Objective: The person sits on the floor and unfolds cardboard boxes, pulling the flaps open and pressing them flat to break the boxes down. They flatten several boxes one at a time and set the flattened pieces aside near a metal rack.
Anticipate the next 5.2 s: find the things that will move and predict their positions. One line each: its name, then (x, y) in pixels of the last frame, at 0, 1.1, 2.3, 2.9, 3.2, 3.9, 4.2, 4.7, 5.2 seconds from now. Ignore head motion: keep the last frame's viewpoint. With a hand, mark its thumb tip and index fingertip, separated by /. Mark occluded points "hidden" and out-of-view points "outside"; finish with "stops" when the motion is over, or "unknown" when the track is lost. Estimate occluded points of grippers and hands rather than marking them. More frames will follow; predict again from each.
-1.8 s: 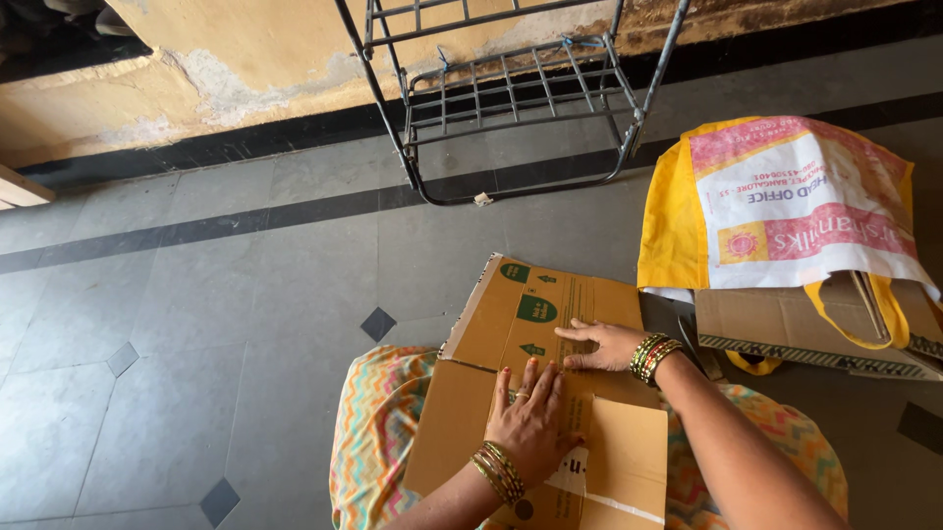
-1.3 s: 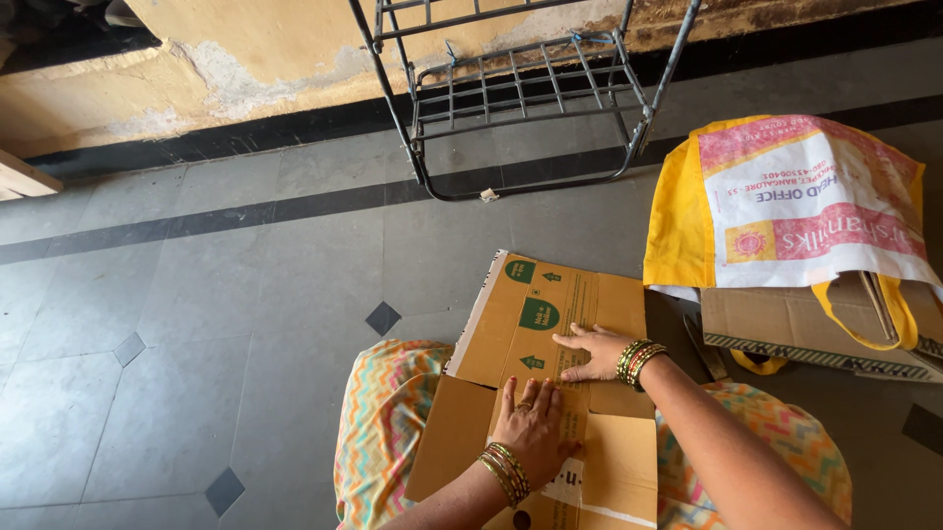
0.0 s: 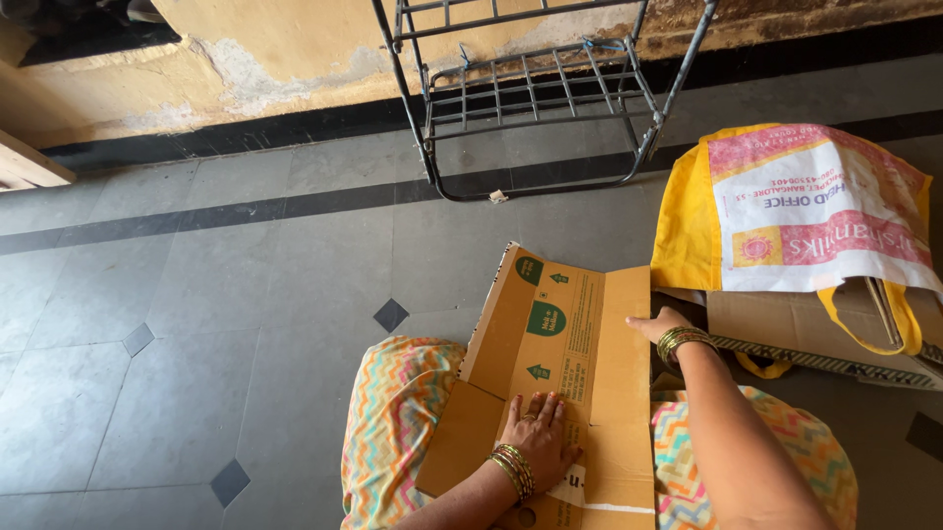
flattened brown carton with green logos: (551, 395) (552, 390) (616, 249) (566, 268) (550, 276) (543, 275) stops
left hand: (577, 446)/(556, 401) (579, 442)/(557, 392) (524, 381)/(502, 341) (506, 375)/(492, 332) (503, 369)/(475, 330) (500, 366)/(482, 356) (505, 368)/(483, 345) stops
right hand: (627, 321)/(663, 314) (632, 306)/(641, 319) (679, 269)/(678, 267) (626, 296)/(620, 298) (613, 309)/(607, 321) (621, 309)/(625, 326) (784, 288)/(783, 296) (798, 314)/(793, 319) (908, 360)/(877, 358)

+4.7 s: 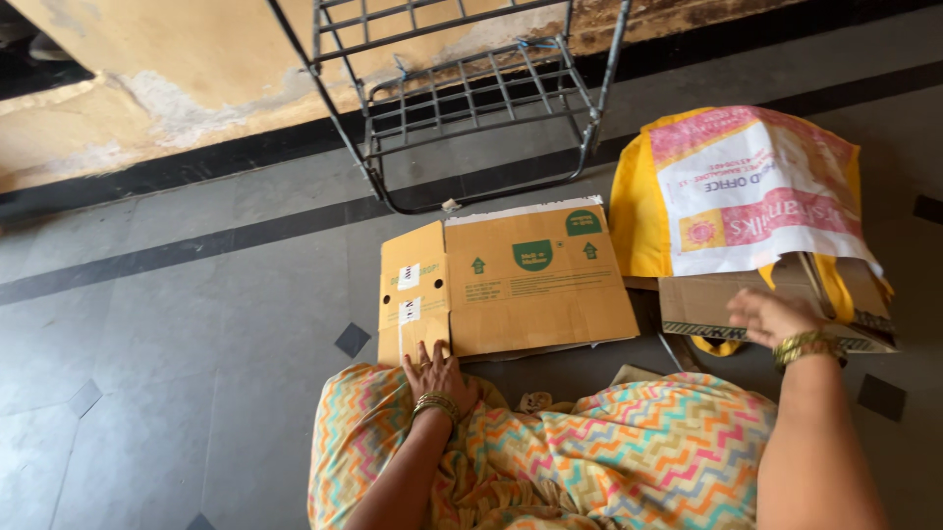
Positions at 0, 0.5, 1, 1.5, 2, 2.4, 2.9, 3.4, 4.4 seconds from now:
bundle of folded cardboard with black tape: (772, 300) (772, 300) (772, 300) (772, 300) (761, 312) (758, 315) (767, 295) (767, 298) (838, 230)
right hand: (745, 294)/(742, 299) (848, 326)/(822, 327) (774, 296)/(758, 300) (873, 335)/(832, 336) (830, 336)/(808, 351) (821, 322)/(787, 349) (881, 326)/(812, 316) (826, 331)/(814, 336) (915, 262)/(912, 272)

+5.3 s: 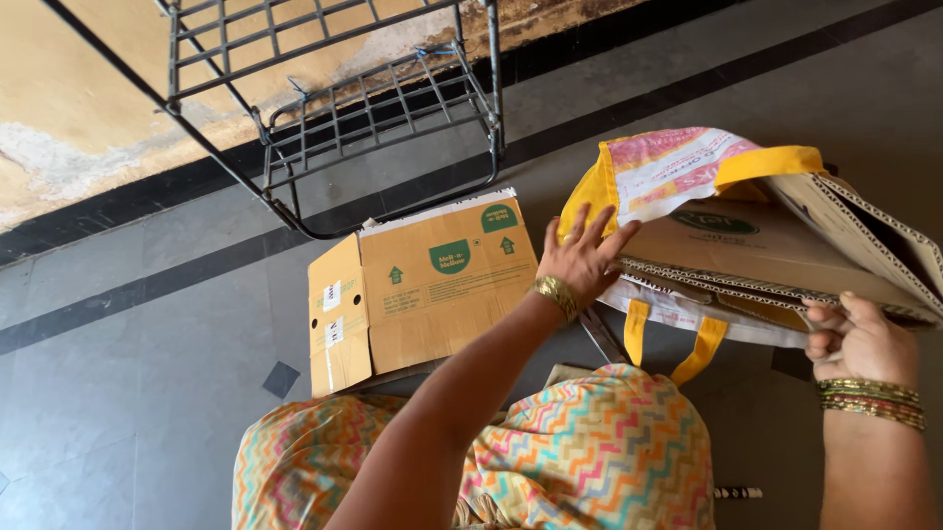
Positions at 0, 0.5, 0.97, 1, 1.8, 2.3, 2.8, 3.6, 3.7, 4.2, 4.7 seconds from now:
brown carton with green logos and torn white edge: hidden hidden hidden hidden (678, 288) (687, 328) (695, 326) (724, 320) (727, 314) (751, 308) (749, 312)
yellow, white and pink tote bag: (681, 199) (690, 191) (710, 193) (710, 192) (728, 201) (728, 232) (738, 235) (716, 248) (719, 249) (748, 284) (750, 297)
bundle of folded cardboard with black tape: (788, 250) (812, 248) (802, 297) (802, 297) (833, 302) (827, 332) (835, 325) (846, 255) (846, 248) (858, 228) (830, 222)
left hand: (625, 269)/(639, 218) (644, 240)/(646, 235) (607, 274)/(584, 220) (599, 275)/(572, 217) (577, 242)/(558, 248) (574, 240)/(577, 243) (633, 257)/(629, 252) (703, 314)/(695, 310) (692, 305)/(689, 300) (655, 280)/(654, 282) (649, 282)/(642, 283)
right hand: (848, 290)/(829, 302) (650, 281)/(658, 262) (635, 260)/(636, 258) (636, 261)/(636, 260) (741, 322)/(725, 311) (774, 397)/(767, 376) (812, 389)/(822, 372) (731, 319)/(729, 304) (724, 315)/(737, 308) (826, 334)/(868, 322) (905, 345)/outside

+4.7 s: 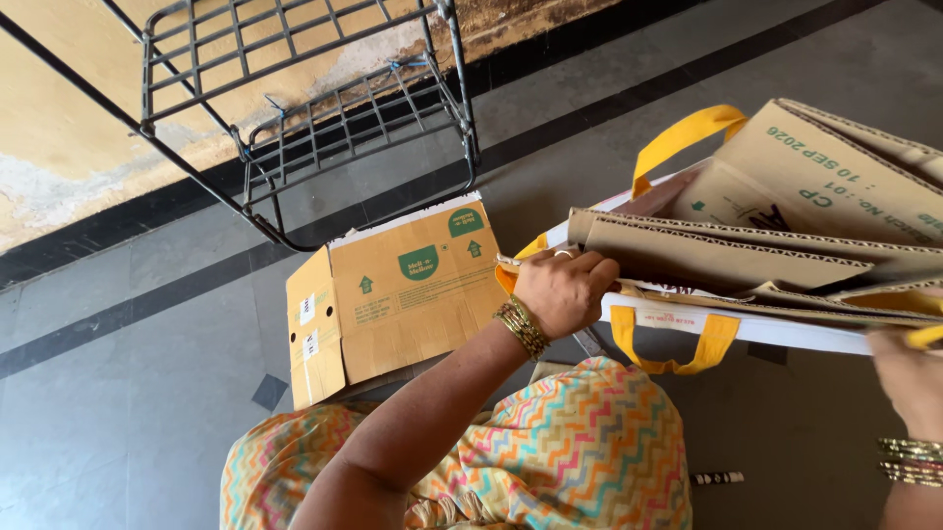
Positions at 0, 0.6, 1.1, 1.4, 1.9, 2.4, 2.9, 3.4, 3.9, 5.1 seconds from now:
brown carton with green logos and torn white edge: (700, 299) (701, 304) (686, 294) (694, 298) (724, 303) (711, 301) (677, 168) (447, 113) (367, 234) (380, 347)
yellow, white and pink tote bag: (715, 287) (720, 291) (723, 290) (728, 293) (726, 302) (748, 331) (767, 391) (727, 326) (727, 325) (636, 231)
bundle of folded cardboard with black tape: (781, 211) (786, 217) (772, 205) (774, 210) (807, 211) (808, 197) (801, 334) (783, 269) (767, 273) (576, 354)
left hand: (608, 277)/(601, 278) (604, 278)/(608, 279) (683, 314)/(698, 273) (690, 301)/(697, 295) (686, 305)/(708, 293) (640, 300)/(659, 292) (509, 214)/(465, 216) (334, 204)/(306, 219) (309, 284)/(308, 285) (399, 380)/(402, 367)
right hand: (858, 322)/(895, 322) (895, 349)/(880, 368) (926, 337)/(912, 331) (939, 338)/(929, 327) (813, 346)/(846, 340) (828, 350)/(846, 353) (845, 376)/(859, 383) (840, 349)/(865, 357) (812, 326)/(833, 335) (474, 393)/(473, 354)

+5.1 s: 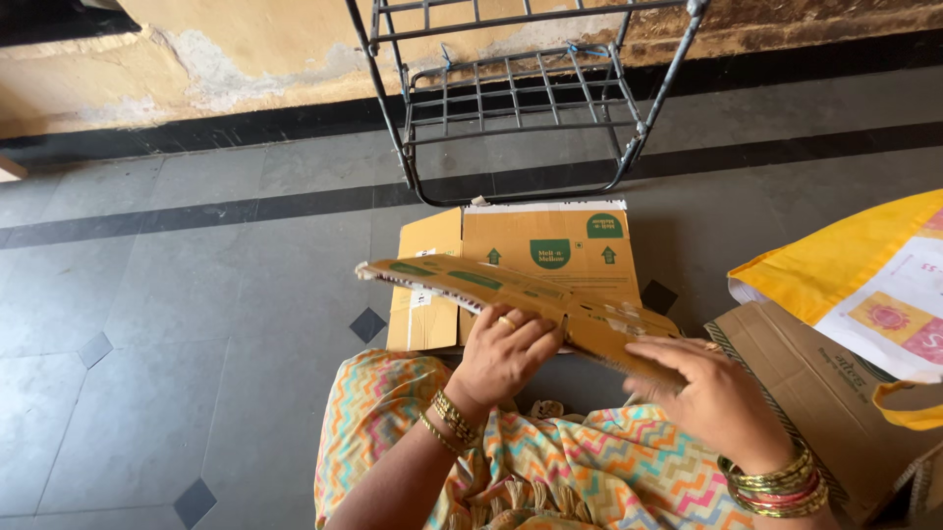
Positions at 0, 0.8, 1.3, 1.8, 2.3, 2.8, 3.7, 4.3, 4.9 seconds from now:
brown carton with green logos and torn white edge: (538, 306) (556, 280) (586, 266) (573, 274) (561, 282) (548, 281) (554, 285) (556, 288) (549, 290)
left hand: (548, 344)/(556, 332) (487, 280)/(482, 278) (510, 244)/(501, 250) (505, 215)/(488, 224) (508, 219)/(504, 212) (483, 278)/(403, 251) (478, 273)/(470, 259) (476, 278)/(477, 278) (461, 294)/(476, 287)
right hand: (628, 383)/(633, 344) (681, 297)/(678, 284) (636, 294)/(641, 258) (653, 321)/(631, 322) (584, 331)/(604, 322) (569, 295)/(609, 242) (627, 282)/(637, 265) (657, 274)/(656, 257) (647, 290)/(624, 257)

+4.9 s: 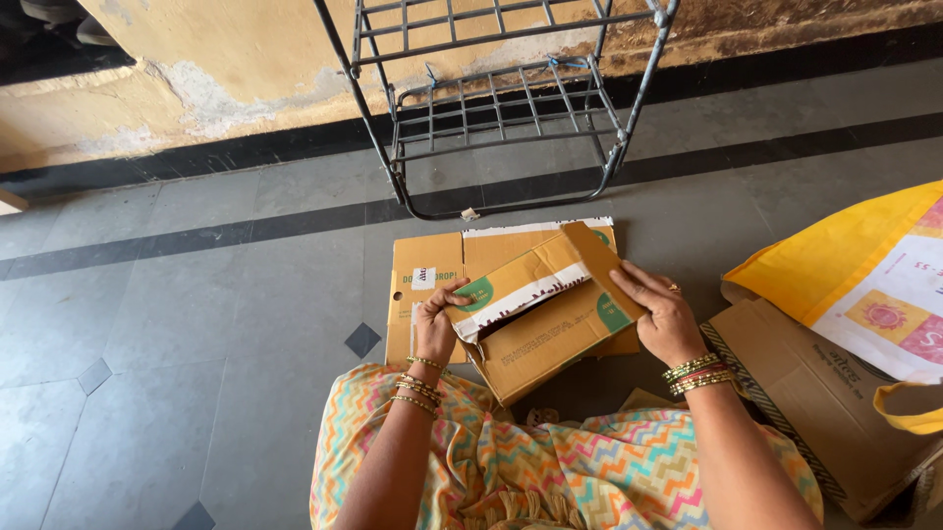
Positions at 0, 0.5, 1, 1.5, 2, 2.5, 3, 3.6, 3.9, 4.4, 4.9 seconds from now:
brown carton with green logos and torn white edge: (539, 306) (538, 311) (539, 310) (541, 305) (524, 313) (569, 287) (563, 287) (550, 294) (521, 290) (546, 289) (548, 306)
left hand: (454, 312)/(467, 305) (454, 318)/(465, 295) (543, 340)/(511, 288) (536, 340)/(504, 286) (468, 330)/(411, 309) (459, 323)/(487, 333) (489, 308)/(459, 306) (503, 313)/(459, 300) (457, 321)/(446, 301) (446, 321)/(465, 315) (460, 330)/(464, 344)
right hand: (636, 302)/(611, 271) (601, 332)/(603, 282) (610, 305)/(602, 281) (637, 288)/(647, 256) (600, 303)/(600, 285) (578, 333)/(610, 272) (528, 342)/(549, 297) (609, 291)/(638, 262) (580, 313)/(602, 270) (547, 330)/(579, 328) (500, 365)/(530, 356)

